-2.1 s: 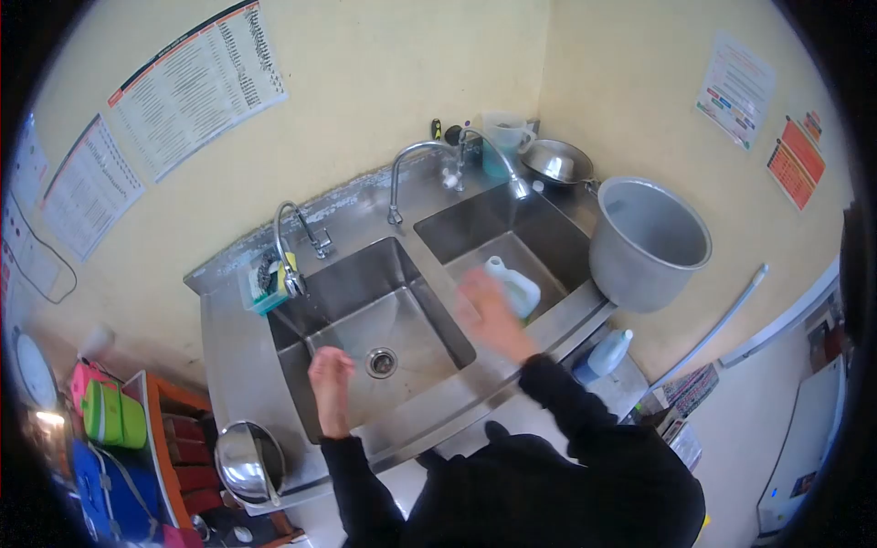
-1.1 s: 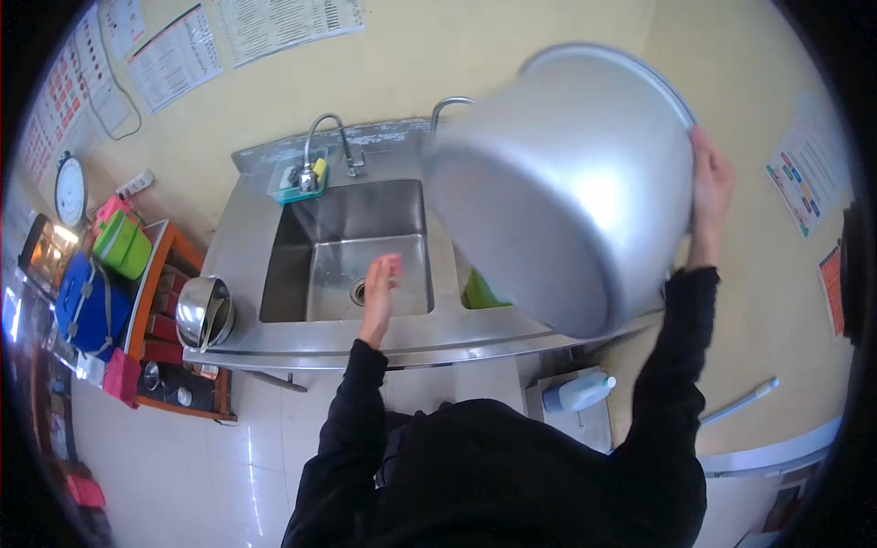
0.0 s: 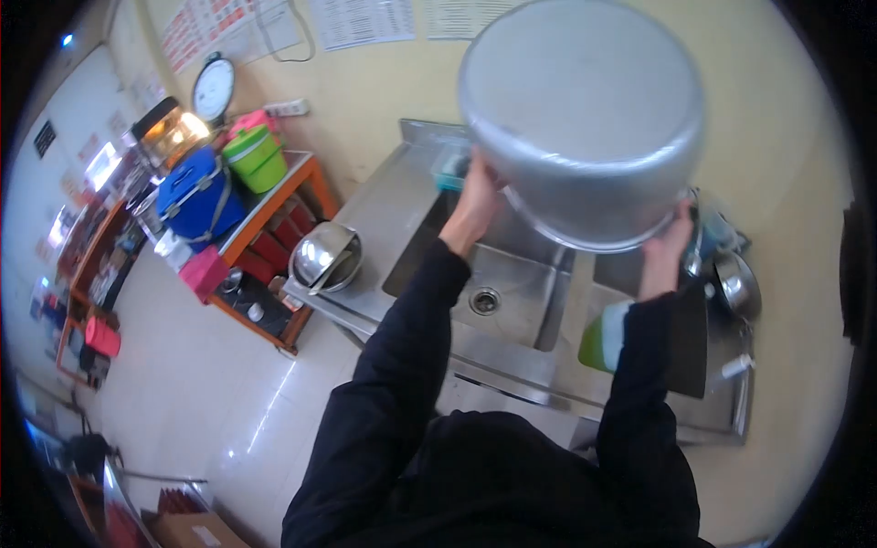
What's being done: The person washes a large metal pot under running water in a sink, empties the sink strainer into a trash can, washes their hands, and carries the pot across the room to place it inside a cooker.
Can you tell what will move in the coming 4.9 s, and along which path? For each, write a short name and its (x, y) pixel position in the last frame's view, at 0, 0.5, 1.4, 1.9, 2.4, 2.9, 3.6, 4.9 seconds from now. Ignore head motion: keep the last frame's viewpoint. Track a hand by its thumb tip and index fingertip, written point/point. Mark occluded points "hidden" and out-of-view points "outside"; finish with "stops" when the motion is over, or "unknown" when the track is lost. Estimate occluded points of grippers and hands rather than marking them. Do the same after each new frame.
large metal pot: (582, 123) (580, 219) (197, 344) (142, 395) (99, 383) (77, 390) (67, 451) hidden
left hand: (480, 147)/(505, 151) (478, 262)/(493, 247) (192, 430)/(201, 409) (171, 453)/(175, 441) (110, 438)/(115, 438) (82, 398)/(83, 407) unknown
right hand: (683, 199)/(665, 186) (661, 281)/(648, 265) (265, 265)/(273, 281) (141, 355)/(150, 350) (104, 386)/(103, 372) (72, 377)/(72, 370) (83, 435)/(88, 443) unknown

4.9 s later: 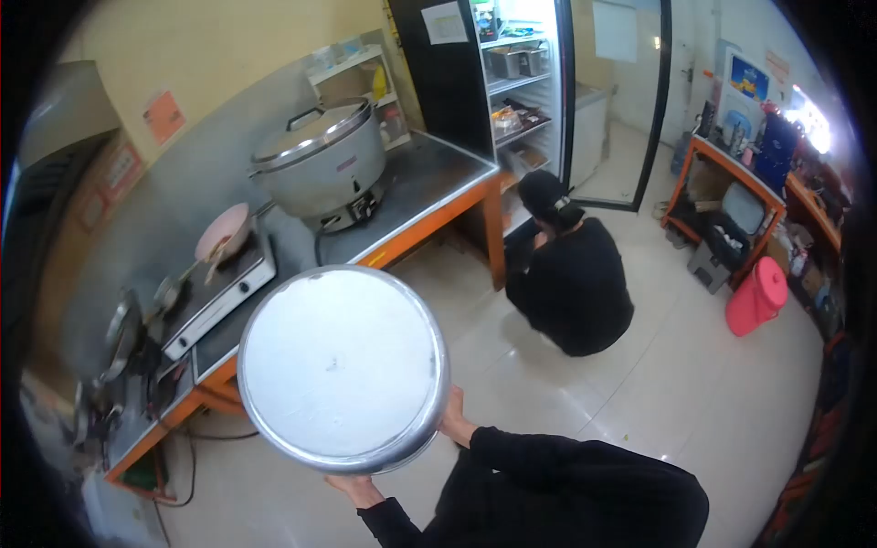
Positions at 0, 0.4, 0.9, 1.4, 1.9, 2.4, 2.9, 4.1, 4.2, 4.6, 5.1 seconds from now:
large metal pot: (344, 370) (410, 227) (449, 158) (442, 162) (432, 163) (430, 158) (430, 157) hidden hidden hidden hidden
left hand: (325, 451)/(328, 440) (333, 265)/(348, 264) (383, 176)/(397, 181) (393, 184)/(403, 188) (396, 192)/(401, 194) (404, 191)/(407, 192) (401, 188)/(403, 187) outside outside outside unknown
right hand: (444, 376)/(429, 382) (457, 267)/(449, 264) (484, 205)/(479, 202) (483, 187)/(476, 189) (479, 180)/(472, 182) (475, 179)/(480, 184) (469, 182)/(473, 186) (451, 484)/(448, 489) (452, 508)/(449, 513) outside unknown

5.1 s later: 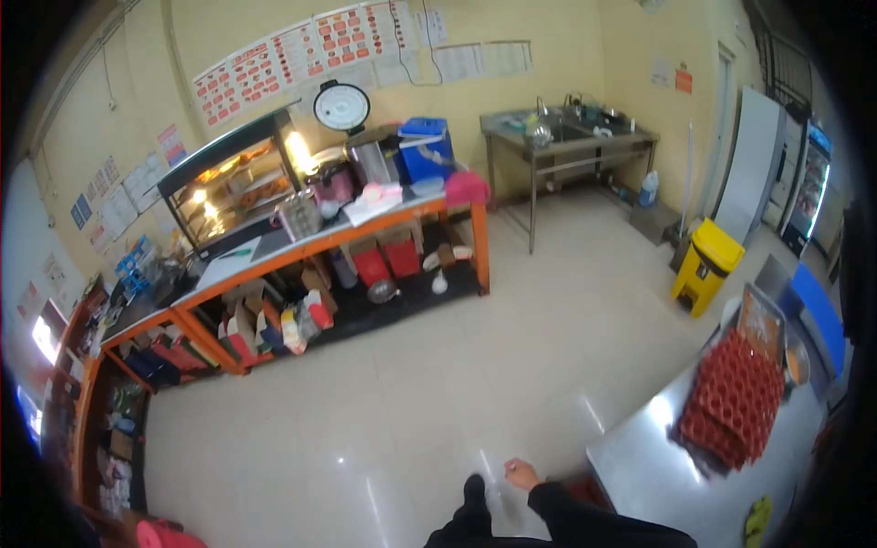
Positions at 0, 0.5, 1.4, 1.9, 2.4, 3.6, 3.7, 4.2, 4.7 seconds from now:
left hand: (432, 492)/(418, 490) (444, 369)/(435, 378) (403, 143)/(398, 145) (418, 140)/(410, 143) (404, 142)/(404, 145) (536, 153)/(533, 150) (552, 154)/(552, 151) (580, 130)/(581, 127) (578, 125)/(578, 124)
right hand: (503, 473)/(506, 470) (544, 371)/(543, 378) (422, 131)/(418, 117) (436, 124)/(430, 113) (437, 127)/(431, 123) (601, 254)/(606, 258) (593, 232)/(597, 236) (595, 176)/(594, 177) (592, 122)/(591, 122)

